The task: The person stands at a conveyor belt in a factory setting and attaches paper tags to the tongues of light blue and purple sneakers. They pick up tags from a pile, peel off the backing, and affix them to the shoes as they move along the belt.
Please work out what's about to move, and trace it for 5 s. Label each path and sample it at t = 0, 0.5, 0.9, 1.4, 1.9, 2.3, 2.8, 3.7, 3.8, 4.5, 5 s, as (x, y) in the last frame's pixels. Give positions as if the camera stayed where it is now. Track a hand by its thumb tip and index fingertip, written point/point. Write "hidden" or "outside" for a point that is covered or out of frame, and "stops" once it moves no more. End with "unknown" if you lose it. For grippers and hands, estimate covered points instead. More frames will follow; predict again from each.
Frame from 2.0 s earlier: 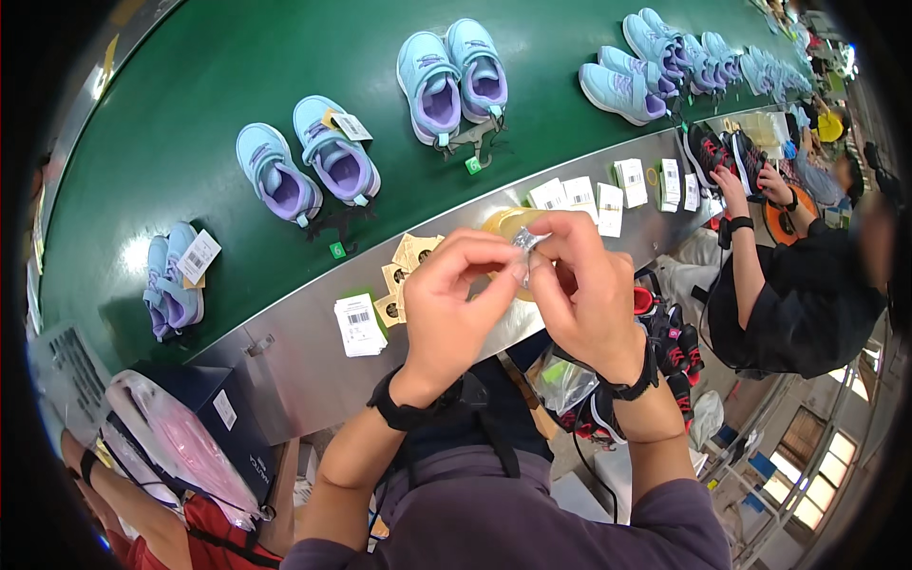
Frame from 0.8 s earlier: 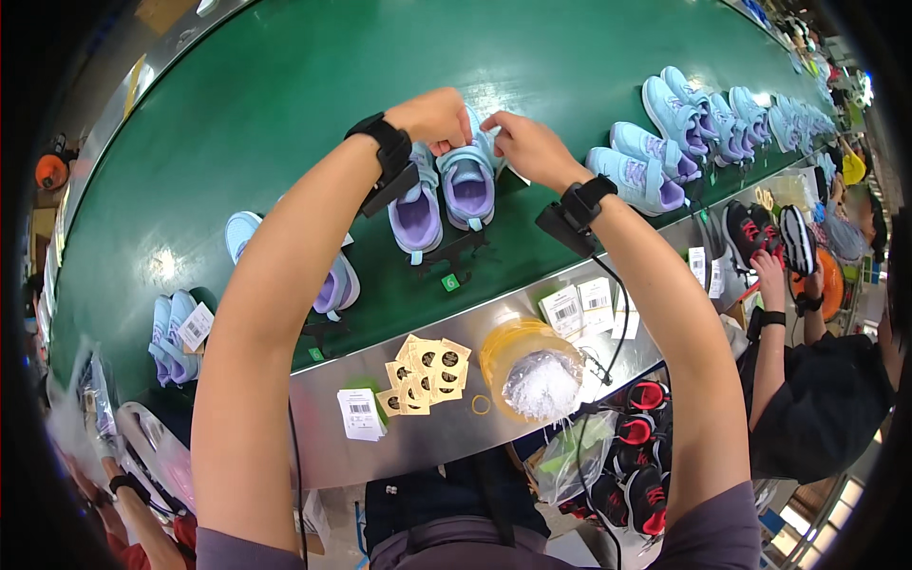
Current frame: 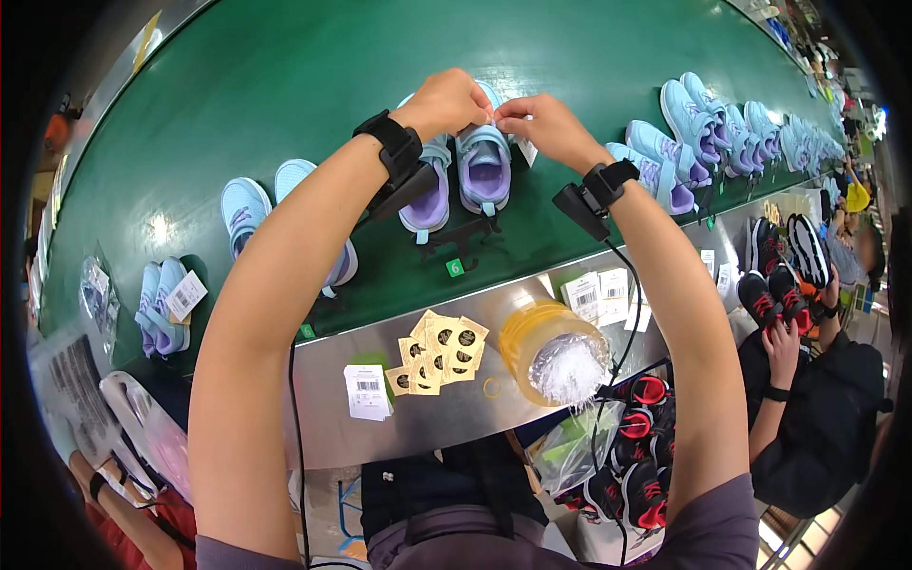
white and green barcode tag: (526, 147) (496, 141) (480, 139) (466, 147) (329, 188) stops
white and green barcode tag: (366, 389) (366, 389) (366, 389) (366, 389) (366, 389) (366, 389) (366, 389) (310, 406) (309, 424) (460, 472) (522, 458)
left hand: (484, 122)/(486, 120) (482, 97)/(485, 99) (468, 99)/(472, 91) (465, 114)/(460, 92) (455, 135)/(445, 96) (371, 366)/(342, 354) (373, 363)/(349, 354) (310, 389)/(320, 379) (303, 407)/(316, 397) (458, 459)/(463, 453) (527, 446)/(532, 439)
right hand: (502, 123)/(498, 120) (509, 90)/(494, 96) (492, 104)/(488, 91) (475, 108)/(477, 100) (486, 113)/(494, 103) (563, 551)/(552, 539) (485, 331)/(480, 296) (422, 389)/(421, 372) (411, 409)/(407, 393) (613, 471)/(622, 455) (671, 453)/(665, 447)

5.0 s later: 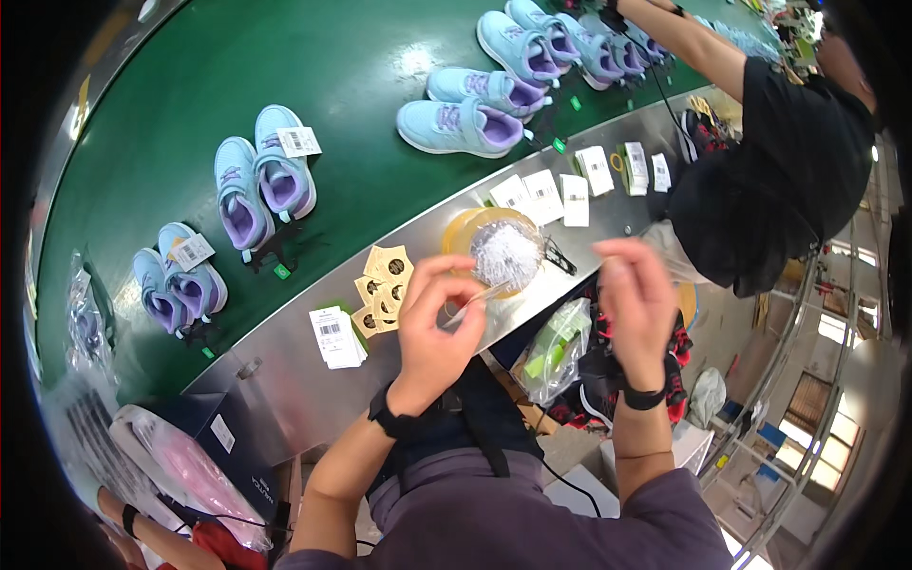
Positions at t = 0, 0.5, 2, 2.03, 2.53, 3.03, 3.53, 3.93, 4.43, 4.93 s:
white and green barcode tag: (477, 302) (478, 284) (491, 86) (490, 86) (467, 93) (442, 100) (429, 94) (417, 106) (382, 122) (382, 122)
white and green barcode tag: (335, 335) (335, 335) (335, 335) (335, 335) (335, 335) (335, 335) (335, 335) (335, 335) (335, 335) (373, 309)
left hand: (485, 303)/(486, 292) (467, 279)/(461, 261) (433, 105)/(443, 99) (438, 89)/(446, 81) (424, 99)/(429, 96) (424, 86)/(423, 76) (418, 64)/(412, 55) (413, 74)/(403, 59) (378, 134)/(380, 153) (359, 298)/(350, 302)
right hand: (612, 268)/(600, 258) (502, 275)/(501, 261) (510, 107)/(492, 104) (500, 107)/(484, 106) (453, 101)/(448, 102) (440, 67)/(447, 61) (430, 55)/(424, 49) (417, 58)/(420, 47) (567, 81)/(567, 85) (440, 260)/(452, 234)

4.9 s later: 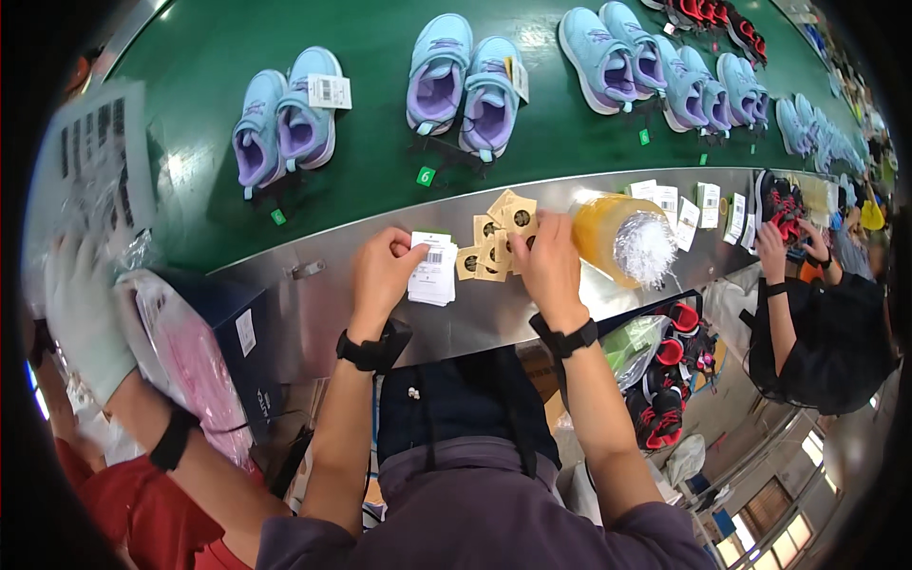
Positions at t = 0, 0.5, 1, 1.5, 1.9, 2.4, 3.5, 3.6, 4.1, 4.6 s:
white and green barcode tag: (432, 264) (428, 267) (531, 281) (653, 308) (637, 285) (676, 310) (730, 198) (764, 211) (677, 21) (653, 22)
gold tag with black emblem: (522, 218) (529, 229) (535, 250) hidden hidden hidden hidden hidden hidden hidden
left hand: (422, 247)/(411, 249) (418, 250)/(417, 246) (523, 272)/(523, 259) (644, 296)/(660, 292) (626, 276)/(634, 260) (665, 303)/(669, 288) (727, 263)/(749, 248) (745, 211)/(744, 196) (589, 36)/(591, 37) (591, 40)/(593, 41)
right hand: (517, 237)/(537, 216) (532, 229)/(531, 229) (565, 266)/(551, 257) (691, 287)/(694, 282) (740, 312)/(744, 294) (715, 309)/(717, 296) (753, 235)/(752, 223) (765, 175)/(765, 167) (662, 36)/(647, 25) (612, 45)/(607, 46)

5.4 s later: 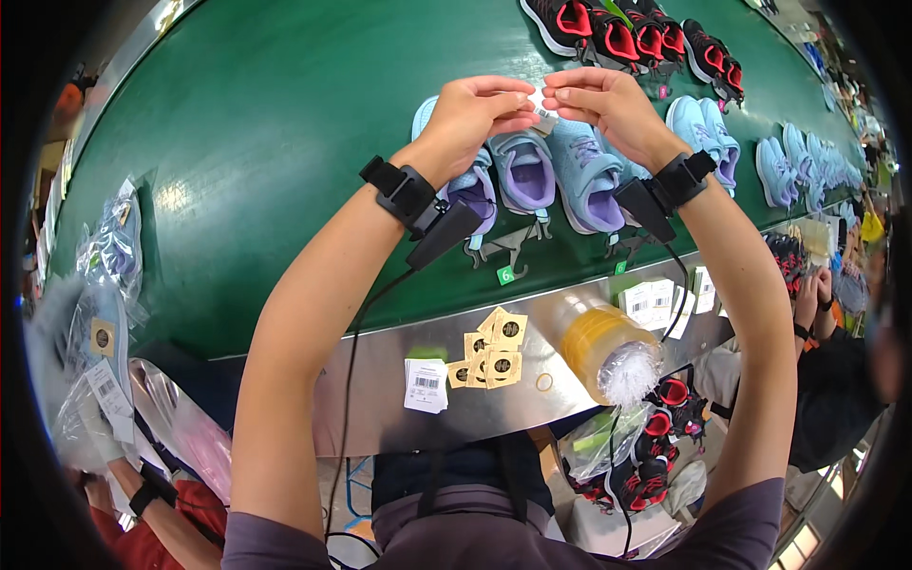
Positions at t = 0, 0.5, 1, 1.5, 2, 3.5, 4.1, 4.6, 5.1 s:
white and green barcode tag: (543, 114) (529, 120) (527, 110) (493, 129) (493, 129) hidden hidden hidden hidden
white and green barcode tag: (425, 383) (425, 383) (425, 383) (425, 383) (417, 363) (571, 435) (589, 455) (617, 457) (617, 255)
gold tag with black emblem: hidden hidden (505, 367) (505, 367) (503, 369) hidden hidden (626, 434) hidden
left hand: (527, 94)/(530, 90) (527, 104)/(518, 83) (524, 105)/(506, 81) (422, 359)/(397, 365) (409, 351)/(393, 347) (569, 431)/(575, 414) (590, 448)/(589, 424) (606, 443)/(625, 448) (546, 160)/(533, 148)
right hand: (561, 86)/(548, 82) (541, 93)/(532, 84) (560, 100)/(563, 89) (527, 453)/(523, 434) (514, 372)/(520, 366) (700, 471)/(704, 469) (619, 454)/(629, 458) (642, 447)/(645, 433) (608, 219)/(599, 212)

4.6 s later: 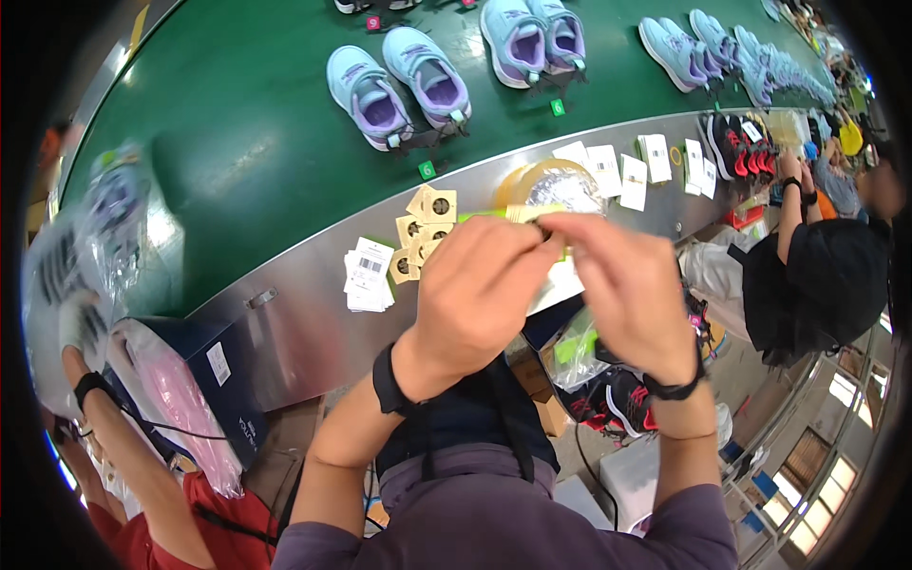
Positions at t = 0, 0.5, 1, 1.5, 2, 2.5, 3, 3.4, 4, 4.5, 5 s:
white and green barcode tag: (549, 271) (502, 95) (435, 86) (429, 90) (412, 82) (382, 76) (360, 78) (352, 85) (325, 94) (325, 94) hidden
white and green barcode tag: (369, 268) (369, 268) (369, 268) (369, 268) (369, 268) (369, 268) (369, 268) (369, 268) (369, 268) (373, 273) (362, 291)
gold tag with black emblem: hidden hidden hidden hidden hidden hidden hidden (439, 256) (439, 256) (439, 256) (459, 267)
left hand: (529, 257)/(545, 246) (412, 37)/(404, 35) (395, 84)/(399, 86) (391, 75)/(391, 74) (375, 79)/(376, 79) (364, 75)/(366, 67) (353, 63)/(347, 57) (350, 68)/(339, 62) (333, 86)/(309, 73) (367, 262)/(350, 266) (351, 274)/(349, 269)
right hand: (572, 246)/(561, 217) (484, 68)/(479, 70) (425, 65)/(419, 65) (407, 72)/(405, 72) (400, 66)/(399, 71) (377, 45)/(376, 47) (360, 47)/(355, 49) (354, 53)/(351, 56) (355, 61)/(363, 54) (449, 293)/(447, 272) (467, 266)/(472, 263)

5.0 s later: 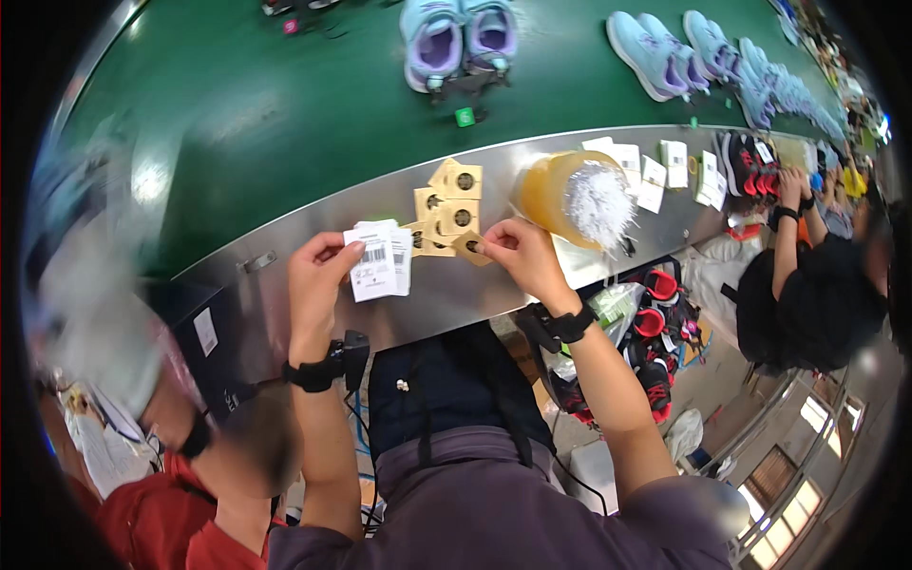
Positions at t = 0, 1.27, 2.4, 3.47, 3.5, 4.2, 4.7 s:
white and green barcode tag: (372, 264) hidden (451, 177) (439, 34) (438, 34) (392, 11) (382, 18)
gold tag with black emblem: (475, 248) hidden (503, 182) hidden hidden hidden hidden
left hand: (361, 244)/(358, 239) (580, 249)/(583, 241) (519, 250)/(536, 237) (402, 18)/(403, 19) (401, 18)/(403, 19) outside (376, 10)/outside
right hand: (482, 248)/(487, 245) (765, 315)/(769, 291) (542, 206)/(530, 195) (425, 17)/(421, 19) (424, 16)/(421, 17) outside outside

